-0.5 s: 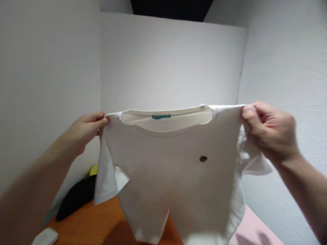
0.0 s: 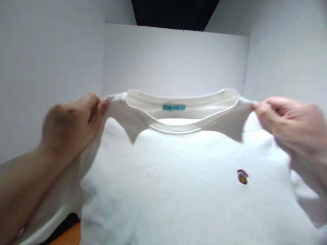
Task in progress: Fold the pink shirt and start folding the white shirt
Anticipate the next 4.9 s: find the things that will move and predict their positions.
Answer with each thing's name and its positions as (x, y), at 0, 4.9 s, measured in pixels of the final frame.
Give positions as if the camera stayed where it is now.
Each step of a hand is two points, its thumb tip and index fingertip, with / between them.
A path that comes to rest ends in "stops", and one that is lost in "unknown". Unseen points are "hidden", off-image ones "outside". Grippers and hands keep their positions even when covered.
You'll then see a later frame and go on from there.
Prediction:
white T-shirt: (181, 187) outside
left hand: (105, 112)/(96, 111) (120, 207)/(117, 202)

